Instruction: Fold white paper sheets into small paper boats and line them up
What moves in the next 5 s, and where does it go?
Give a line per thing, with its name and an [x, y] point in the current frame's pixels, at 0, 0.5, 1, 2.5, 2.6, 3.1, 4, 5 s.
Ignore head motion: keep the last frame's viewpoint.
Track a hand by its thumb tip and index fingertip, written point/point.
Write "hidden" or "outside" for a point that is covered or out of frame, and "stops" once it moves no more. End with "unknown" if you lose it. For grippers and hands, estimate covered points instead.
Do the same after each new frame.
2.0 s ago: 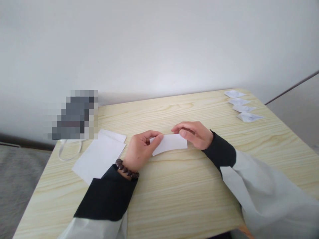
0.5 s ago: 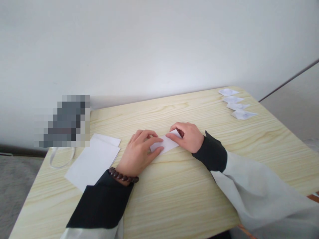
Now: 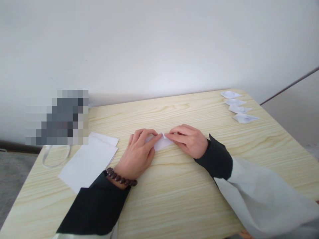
folded white paper: [162, 142] [161, 142] [160, 142] [159, 140] [159, 140] [158, 142] [158, 153] [159, 156]
left hand: [152, 145]/[163, 136] [150, 142]/[160, 135] [150, 144]/[162, 134] [156, 142]/[159, 134] [157, 142]/[160, 134] [157, 138]/[157, 134] [161, 141]/[163, 143] [161, 143]/[161, 145]
right hand: [172, 138]/[164, 137] [173, 141]/[165, 141] [172, 141]/[165, 142] [177, 137]/[173, 139] [177, 137]/[171, 138] [168, 138]/[164, 133] [166, 140]/[167, 143] [172, 142]/[170, 145]

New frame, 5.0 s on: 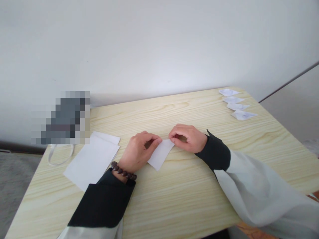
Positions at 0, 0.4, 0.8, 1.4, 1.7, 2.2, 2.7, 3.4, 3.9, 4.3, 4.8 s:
folded white paper: [160, 153] [161, 152] [161, 147] [167, 142] [162, 132] [163, 133] [163, 130] [163, 131] [163, 133] stops
left hand: [162, 140]/[161, 143] [161, 139]/[161, 143] [159, 134]/[160, 138] [154, 140]/[164, 137] [157, 140]/[158, 133] [161, 142]/[158, 133] [162, 143]/[164, 135] [163, 144]/[166, 139] [162, 146]/[167, 139] [161, 148]/[169, 140] [161, 148]/[169, 141]
right hand: [172, 140]/[171, 142] [177, 135]/[172, 138] [175, 133]/[169, 130] [173, 130]/[174, 127] [168, 151]/[165, 141] [168, 147]/[168, 140] [171, 134]/[171, 137] [168, 132]/[172, 133] [169, 132]/[175, 133] [169, 133]/[175, 133] [175, 133]/[175, 134]

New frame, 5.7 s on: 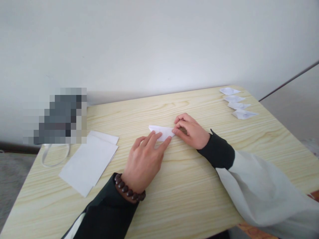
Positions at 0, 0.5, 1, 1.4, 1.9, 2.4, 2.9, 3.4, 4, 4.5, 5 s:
right hand: [173, 130]/[176, 133] [174, 130]/[177, 132] [173, 129]/[177, 132] [173, 128]/[176, 131] [173, 128]/[177, 132] [172, 128]/[177, 132] [172, 128]/[177, 131] [171, 132]/[174, 128] [175, 133]/[175, 125] [173, 135]/[173, 126] [170, 137]/[173, 126]

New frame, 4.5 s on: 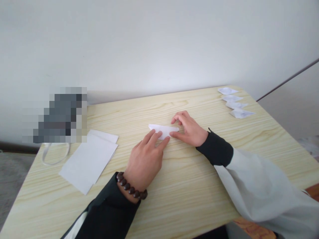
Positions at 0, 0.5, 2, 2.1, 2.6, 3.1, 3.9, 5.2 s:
left hand: [160, 148]/[168, 139] [160, 148]/[168, 139] [163, 142]/[166, 137] [162, 141]/[165, 136] [156, 136]/[156, 126] [157, 137]/[157, 128] [157, 137]/[159, 128] [154, 144]/[156, 137]
right hand: [172, 134]/[172, 125] [169, 136]/[171, 125] [166, 136]/[167, 124] [166, 136]/[166, 125] [166, 136]/[166, 127] [167, 133]/[164, 126] [166, 134]/[165, 130] [175, 138]/[171, 134]

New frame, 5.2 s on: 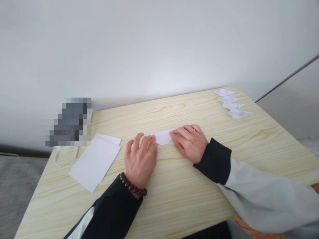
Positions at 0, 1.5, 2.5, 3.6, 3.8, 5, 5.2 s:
folded white paper: [163, 137] [157, 133] [158, 138] [157, 142] [157, 142] [159, 134] [159, 130]
left hand: [154, 145]/[156, 139] [152, 132]/[153, 131] [151, 135]/[153, 133] [159, 140]/[158, 137] [160, 141]/[157, 135] [153, 134]/[153, 132] [151, 135]/[152, 133]
right hand: [173, 139]/[170, 135] [164, 131]/[163, 131] [166, 135]/[164, 138] [161, 142]/[162, 143] [162, 143]/[162, 143] [164, 135]/[166, 134] [167, 129]/[166, 129]

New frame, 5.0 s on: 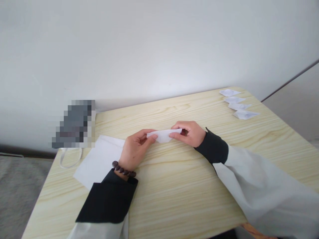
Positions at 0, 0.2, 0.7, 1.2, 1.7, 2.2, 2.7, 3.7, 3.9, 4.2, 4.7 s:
left hand: [158, 135]/[158, 133] [156, 136]/[157, 134] [155, 138]/[159, 136] [155, 138]/[159, 136] [153, 136]/[156, 133] [154, 137]/[157, 133] [153, 137]/[156, 132] [153, 136]/[155, 132] stops
right hand: [169, 136]/[171, 135] [173, 131]/[172, 130] [172, 135]/[168, 134] [172, 132]/[169, 134] [172, 131]/[168, 130] [172, 131]/[166, 129] [170, 136]/[165, 131] [170, 132]/[166, 132] [171, 132]/[167, 131] [171, 132]/[165, 130] [172, 132]/[164, 134]

